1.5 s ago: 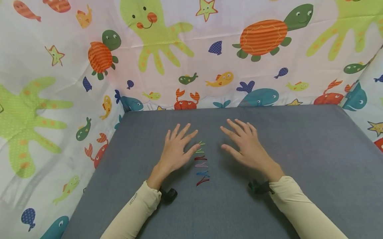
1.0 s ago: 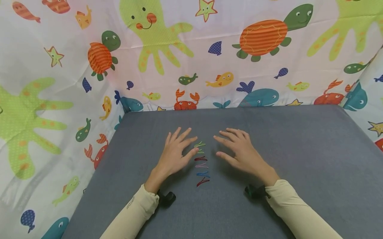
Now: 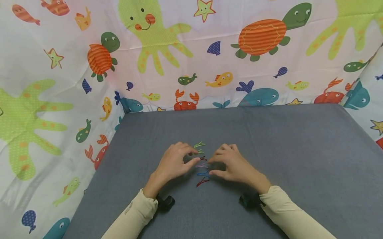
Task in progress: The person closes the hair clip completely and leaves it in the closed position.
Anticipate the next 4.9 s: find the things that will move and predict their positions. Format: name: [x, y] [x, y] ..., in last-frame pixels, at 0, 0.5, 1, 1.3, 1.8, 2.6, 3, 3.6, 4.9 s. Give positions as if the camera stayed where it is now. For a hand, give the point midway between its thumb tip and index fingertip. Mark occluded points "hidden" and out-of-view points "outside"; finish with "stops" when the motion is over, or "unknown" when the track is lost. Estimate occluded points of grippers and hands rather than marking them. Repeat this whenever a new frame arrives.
red snap hair clip: [202, 182] [202, 182] [202, 182] [203, 181] [203, 181] [203, 181] [204, 179] [205, 178] [206, 174]
left hand: [200, 157] [203, 166] [202, 181] [201, 184] [201, 186] [201, 182] [201, 181] [203, 180] [207, 175]
right hand: [210, 169] [209, 176] [208, 181] [208, 182] [208, 182] [208, 180] [206, 180] [207, 180] [210, 174]

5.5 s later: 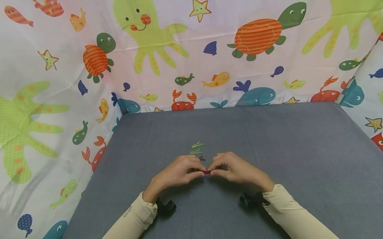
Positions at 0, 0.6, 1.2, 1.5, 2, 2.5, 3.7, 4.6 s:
red snap hair clip: [206, 172] [208, 174] [209, 169] [209, 167] [210, 166] [209, 166] [211, 163] [214, 160]
left hand: [208, 174] [208, 175] [210, 169] [211, 168] [211, 168] [210, 166] [210, 164] [213, 160]
right hand: [209, 173] [210, 174] [213, 170] [213, 168] [214, 168] [214, 167] [217, 164] [219, 160]

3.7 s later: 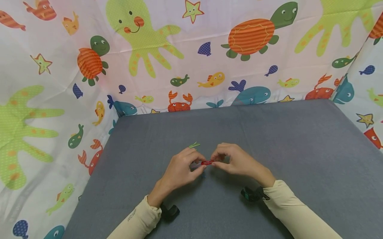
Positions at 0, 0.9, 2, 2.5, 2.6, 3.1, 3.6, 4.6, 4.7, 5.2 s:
red snap hair clip: [207, 163] [210, 160] [215, 168] [218, 175] [218, 175] stops
left hand: [206, 164] [210, 160] [215, 168] [217, 175] [217, 176] stops
right hand: [213, 164] [215, 160] [220, 167] [224, 175] [224, 176] stops

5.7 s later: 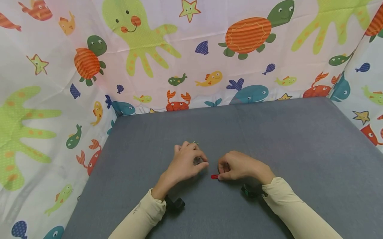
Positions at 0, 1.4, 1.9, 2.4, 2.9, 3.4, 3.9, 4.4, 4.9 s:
blue snap hair clip: hidden [198, 173] [198, 173] [198, 173] [198, 173] [198, 173] [199, 171] [202, 164] [206, 158]
left hand: [209, 163] [193, 172] [194, 174] [194, 175] [194, 175] [194, 174] [195, 171] [200, 165] [204, 161]
right hand: [222, 176] [207, 172] [205, 175] [204, 177] [204, 176] [204, 176] [205, 173] [209, 166] [212, 162]

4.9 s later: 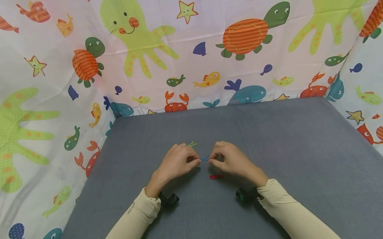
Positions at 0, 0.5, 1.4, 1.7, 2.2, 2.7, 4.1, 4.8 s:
blue snap hair clip: [204, 159] [206, 154] [208, 152] [208, 152] [208, 154] [208, 155] [209, 158] [208, 155]
left hand: [202, 162] [204, 158] [207, 154] [207, 155] [208, 156] [208, 158] [208, 161] [209, 155]
right hand: [210, 162] [213, 157] [214, 151] [211, 153] [212, 155] [212, 156] [213, 160] [213, 157]

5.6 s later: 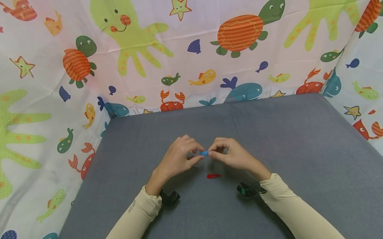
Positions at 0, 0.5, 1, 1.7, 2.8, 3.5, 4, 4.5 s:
blue snap hair clip: [205, 153] [204, 152] [205, 153] [206, 154] [209, 165] stops
left hand: [205, 155] [204, 154] [204, 154] [205, 156] [208, 165] [209, 167] stops
right hand: [209, 154] [210, 151] [210, 154] [211, 156] [214, 165] [215, 166] stops

